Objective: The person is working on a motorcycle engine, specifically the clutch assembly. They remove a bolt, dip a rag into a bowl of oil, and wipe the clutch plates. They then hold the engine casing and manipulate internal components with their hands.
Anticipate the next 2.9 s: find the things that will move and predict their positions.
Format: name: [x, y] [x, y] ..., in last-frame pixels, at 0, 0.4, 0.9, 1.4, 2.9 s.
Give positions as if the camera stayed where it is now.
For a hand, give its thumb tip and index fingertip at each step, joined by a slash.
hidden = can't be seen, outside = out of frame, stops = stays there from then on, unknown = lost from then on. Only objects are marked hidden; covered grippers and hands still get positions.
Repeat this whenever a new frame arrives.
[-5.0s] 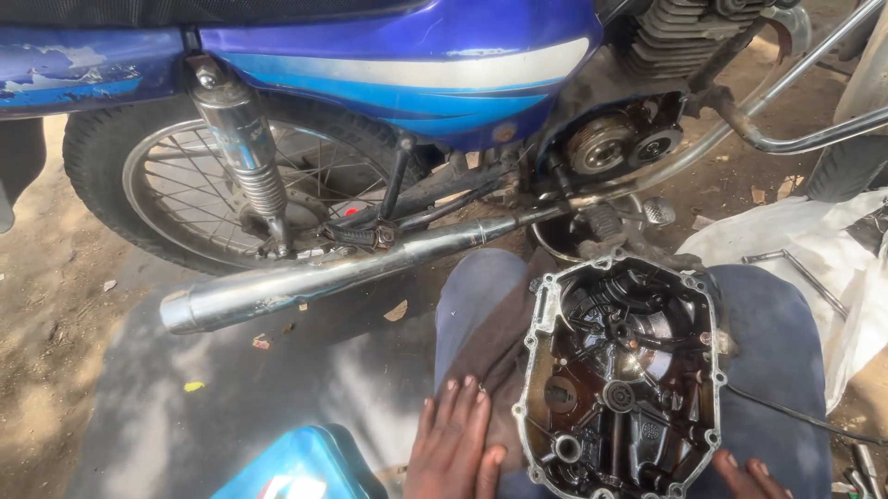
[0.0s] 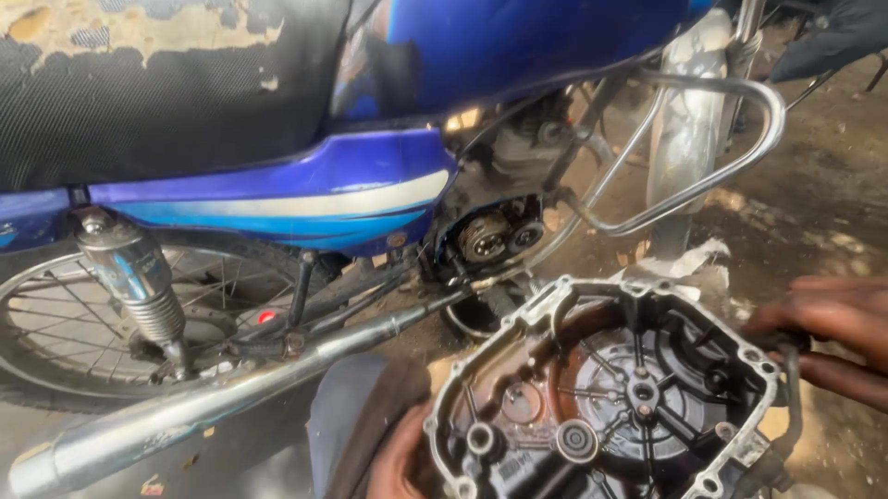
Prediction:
oily metal engine clutch cover: [604, 399] [624, 350] [575, 339] [588, 310] [586, 298]
small round metal bearing: [577, 442] [584, 386] [552, 360] [554, 345] [515, 212]
left hand: outside/[424, 436] [479, 440]/[451, 333] [471, 357]/[453, 308] [475, 349]/[441, 288] [522, 231]/[538, 197]
right hand: [790, 376]/[742, 345] [792, 336]/[814, 315] [716, 270]/[644, 284] [726, 302]/[721, 242] [715, 318]/[716, 279]

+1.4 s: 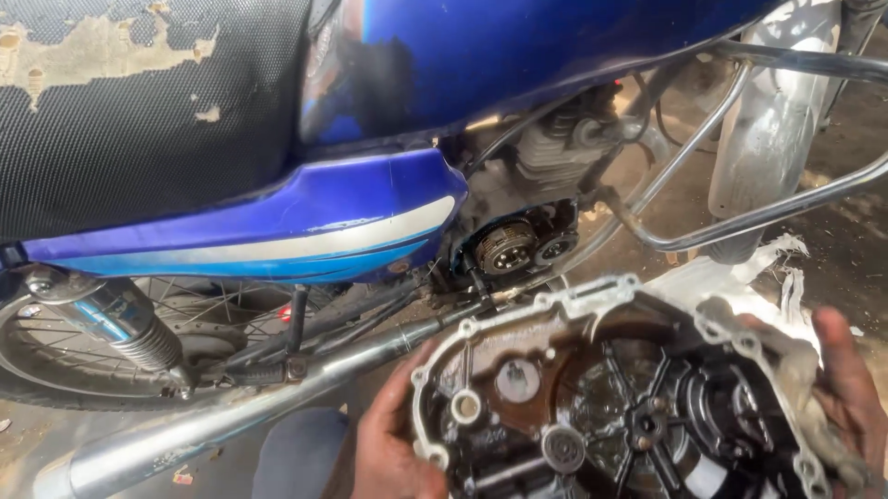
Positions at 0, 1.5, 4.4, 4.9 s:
oily metal engine clutch cover: [610, 406] [611, 358] hidden hidden
small round metal bearing: [563, 448] [520, 298] hidden hidden
left hand: [459, 470]/[434, 349] [527, 330]/[552, 276] [506, 291]/[495, 295] [484, 297]/[482, 298]
right hand: [801, 419]/[797, 317] [779, 415]/[784, 356] unknown

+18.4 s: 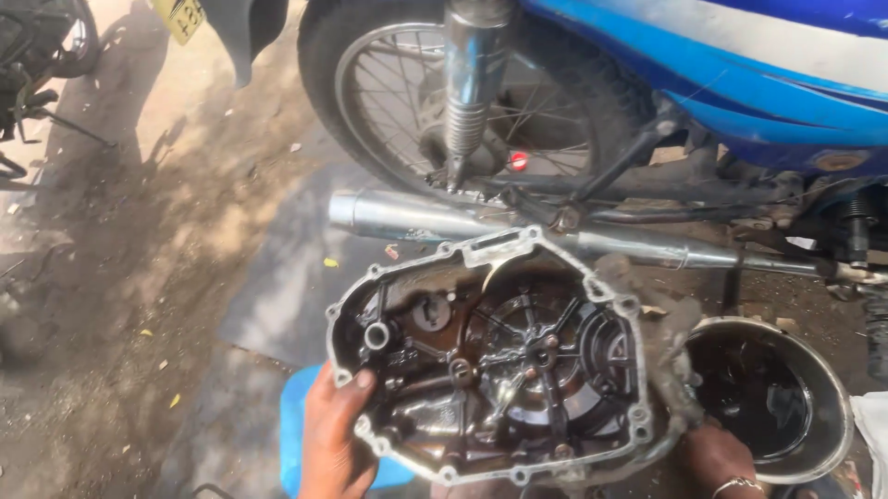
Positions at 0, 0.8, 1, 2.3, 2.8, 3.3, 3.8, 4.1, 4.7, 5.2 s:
oily metal engine clutch cover: [493, 360] [552, 329] [560, 321] [649, 348] [653, 355] [642, 353] [637, 363] [633, 371] [627, 370] [622, 359]
left hand: [366, 377]/[374, 341] [386, 358]/[391, 323] [386, 357]/[392, 321] [535, 372]/[529, 313] [468, 398]/[459, 363] [455, 341]/[461, 333] [457, 361]/[448, 351] [472, 440]/[446, 380] [476, 401]/[443, 379] [466, 391]/[440, 359]
right hand: [686, 438]/[689, 436] [727, 488]/[729, 486] [718, 476]/[718, 466] outside outside outside outside/[885, 284] outside/[881, 290] outside/[880, 291] outside/[878, 281]

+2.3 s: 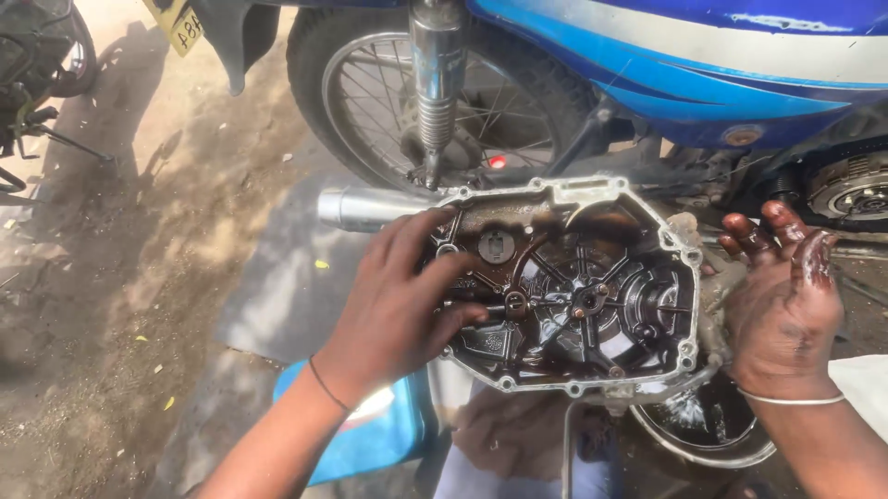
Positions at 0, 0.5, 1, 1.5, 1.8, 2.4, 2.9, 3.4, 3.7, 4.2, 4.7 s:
oily metal engine clutch cover: [569, 288] [571, 292] [564, 294] [561, 302] [560, 312] [555, 311] [553, 305] [556, 316] stops
left hand: [477, 316]/[466, 264] [425, 350]/[416, 321] [413, 306]/[419, 302] [414, 320]/[406, 314] [433, 393]/[408, 345] [435, 359]/[403, 340] [426, 354]/[402, 327] [425, 383]/[403, 323] [409, 375]/[413, 347] [415, 361]/[408, 339] [412, 356]/[408, 336]
right hand: [832, 232]/[770, 215] [859, 241]/[760, 216] [853, 240]/[759, 219] [810, 240]/[742, 222] [802, 235]/[739, 225] [788, 245]/[739, 227] [785, 238]/[737, 220] [780, 243]/[734, 229] [773, 246]/[732, 226] [772, 249]/[737, 235] [759, 247]/[732, 226]

